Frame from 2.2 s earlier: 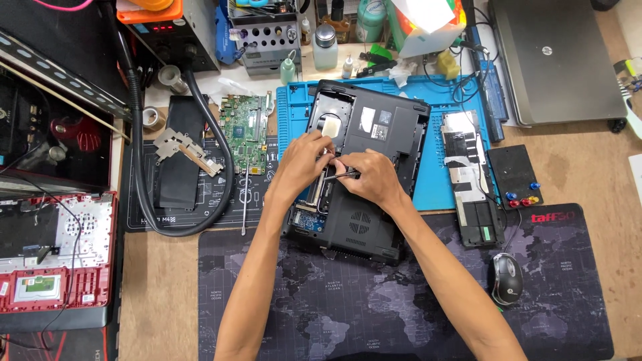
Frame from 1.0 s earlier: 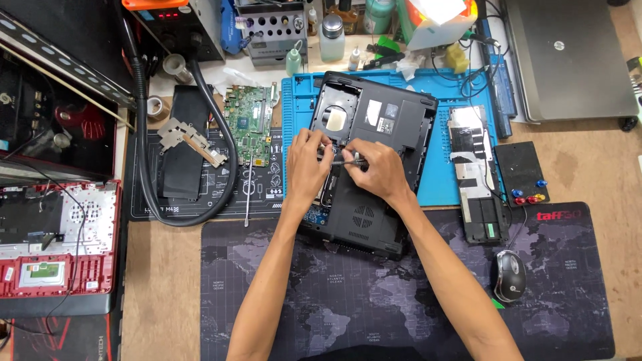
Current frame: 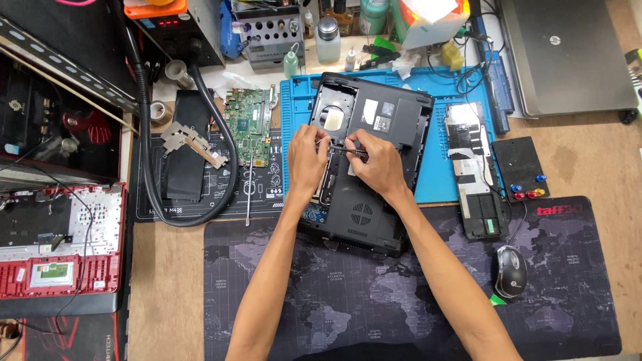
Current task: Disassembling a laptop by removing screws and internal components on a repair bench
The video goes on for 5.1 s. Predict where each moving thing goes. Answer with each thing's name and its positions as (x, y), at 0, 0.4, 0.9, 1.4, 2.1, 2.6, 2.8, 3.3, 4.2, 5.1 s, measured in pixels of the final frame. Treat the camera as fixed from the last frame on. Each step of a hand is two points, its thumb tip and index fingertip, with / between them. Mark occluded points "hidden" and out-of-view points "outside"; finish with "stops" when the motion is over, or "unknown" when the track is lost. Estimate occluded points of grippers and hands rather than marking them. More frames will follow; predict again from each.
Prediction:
black laptop with open underside: (362, 164) (362, 164) (361, 166) (364, 164) (357, 203) stops
metal tweezers: (349, 149) (366, 146) (417, 200) (424, 199) (424, 212) (379, 135) (365, 136) (345, 146) stops
left hand: (327, 139)/(327, 141) (319, 143)/(320, 142) (322, 146)/(308, 129) (304, 136)/(307, 129) (306, 190)/(301, 168) (298, 179)/(302, 167) (303, 182)/(308, 169) (305, 182)/(311, 170) stops
right hand: (347, 145)/(350, 146) (354, 138)/(355, 139) (415, 195)/(401, 212) (431, 189)/(412, 195) (420, 226)/(414, 246) (377, 153)/(371, 135) (355, 144)/(356, 131) (338, 152)/(340, 141) stops

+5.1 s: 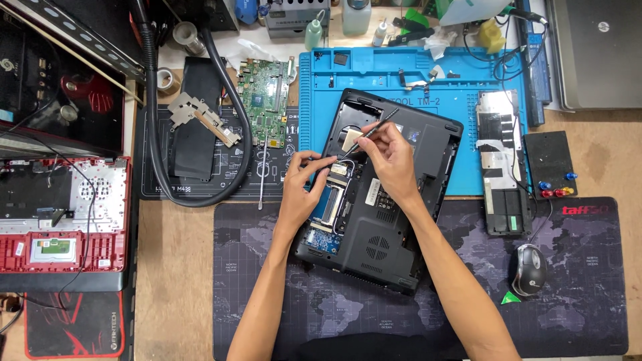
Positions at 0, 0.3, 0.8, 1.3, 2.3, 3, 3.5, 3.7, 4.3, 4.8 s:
metal tweezers: (371, 131) (370, 131) (371, 131) (372, 131) (373, 138) (371, 139) (372, 140) (372, 141) (372, 144) (369, 146)
left hand: (324, 169)/(335, 158) (324, 166)/(329, 148) (329, 159)/(327, 136) (335, 163)/(327, 136) (327, 167)/(328, 148) (327, 166)/(331, 151) stops
right hand: (361, 139)/(363, 128) (358, 139)/(362, 129) (359, 139)/(361, 129) (359, 140)/(361, 130) (360, 147)/(360, 138) (360, 147)/(360, 140) (358, 149)/(361, 147) stops

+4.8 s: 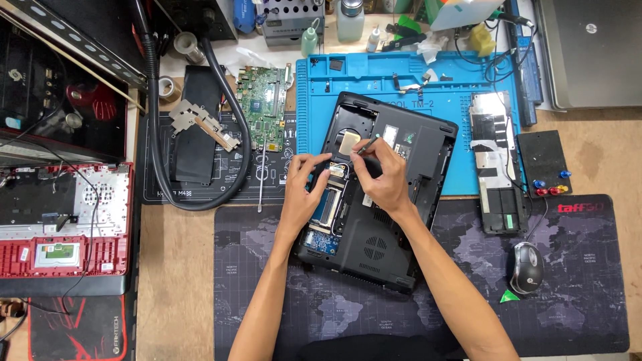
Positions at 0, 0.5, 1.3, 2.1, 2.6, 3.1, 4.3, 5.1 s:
metal tweezers: (364, 147) (364, 149) (364, 147) (401, 131) (399, 131) stops
left hand: (326, 170)/(331, 154) (327, 170)/(332, 156) (331, 171)/(332, 159) (348, 169)/(338, 167) (354, 168)/(349, 163) (348, 171)/(345, 168) (345, 179)/(348, 171) (343, 171)/(346, 171)
right hand: (354, 153)/(355, 150) (353, 154)/(354, 152) (354, 155)/(355, 153) (392, 131)/(394, 126) stops

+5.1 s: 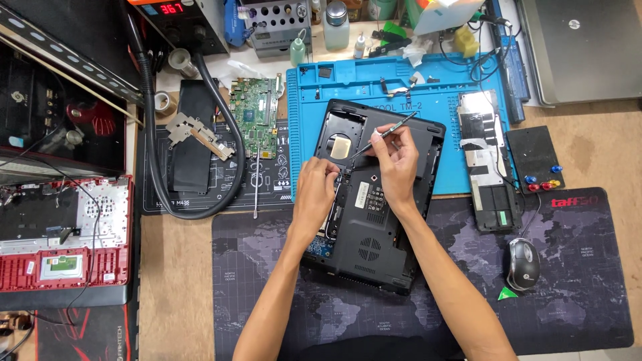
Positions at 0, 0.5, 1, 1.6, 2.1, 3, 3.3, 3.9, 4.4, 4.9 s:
metal tweezers: (383, 135) (382, 137) (380, 136) (363, 140) (359, 142) (360, 137) stops
left hand: (334, 175)/(338, 175) (332, 177)/(340, 174) (325, 175)/(333, 173) (326, 174)/(334, 172) (330, 169)/(328, 170) (331, 165)/(326, 153) (333, 166)/(327, 153) (334, 169)/(329, 155) (333, 168)/(330, 157) (325, 161)/(327, 153)
right hand: (377, 135)/(380, 130) (376, 134)/(379, 129) (373, 136)/(376, 130) (357, 146)/(356, 135) (352, 147)/(352, 137) (352, 143)/(354, 137) stops

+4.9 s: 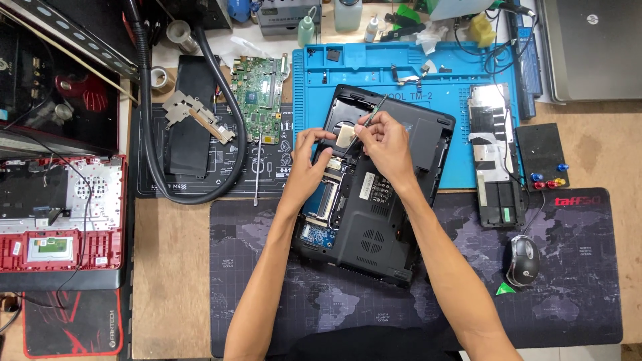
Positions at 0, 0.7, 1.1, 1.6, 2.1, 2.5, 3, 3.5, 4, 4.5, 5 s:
black laptop with open underside: (372, 186) (372, 186) (372, 186) (372, 186) (374, 189) (373, 190) (375, 175) (376, 155) stops
metal tweezers: (366, 124) (369, 125) (365, 129) (398, 180) (454, 199) (461, 190) (458, 141) (419, 90) (398, 184) (361, 177) (358, 181)
left hand: (332, 149)/(334, 140) (335, 154)/(335, 140) (336, 150)/(335, 139) (335, 148)/(334, 140) (340, 176)/(328, 154) (333, 155)/(318, 137) (323, 166)/(299, 149) (318, 186)/(302, 169) (327, 187)/(325, 166) (332, 192)/(336, 178) (333, 191)/(336, 177)
right hand: (358, 127)/(361, 123) (363, 128)/(363, 121) (359, 134)/(360, 123) (383, 172)/(382, 167) (451, 185)/(445, 170) (465, 182)/(458, 170) (456, 135)/(443, 127) (412, 81)/(398, 81) (395, 177)/(388, 155) (375, 187)/(368, 195) (369, 188)/(365, 197)

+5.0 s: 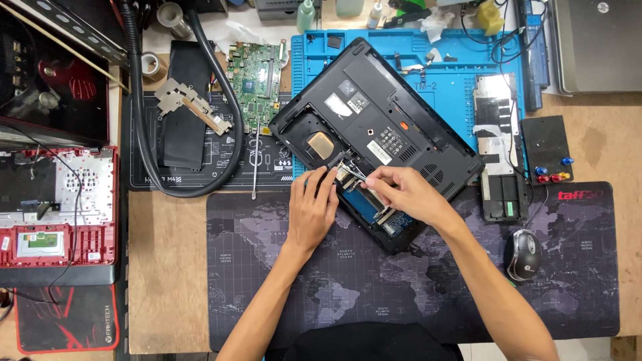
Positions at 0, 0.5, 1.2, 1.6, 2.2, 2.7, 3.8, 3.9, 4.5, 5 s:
metal tweezers: (358, 174) (360, 173) (359, 172) (359, 172) (359, 172) (365, 174) (385, 176) (384, 174) (413, 184) (465, 144)
left hand: (332, 185)/(336, 170) (334, 186)/(338, 167) (333, 185)/(333, 167) (335, 184)/(337, 168) (333, 185)/(340, 164) (337, 185)/(341, 164) (339, 174)/(348, 164) (339, 174)/(349, 165) (343, 179)/(347, 166) (362, 225)/(353, 197)
right hand: (370, 182)/(365, 192) (371, 180)/(366, 189) (371, 181)/(365, 186) (371, 182)/(365, 186) (370, 181)/(366, 186) (377, 184)/(373, 192) (383, 178)/(380, 181) (383, 178)/(380, 182) (418, 183)/(403, 190) (473, 151)/(458, 159)

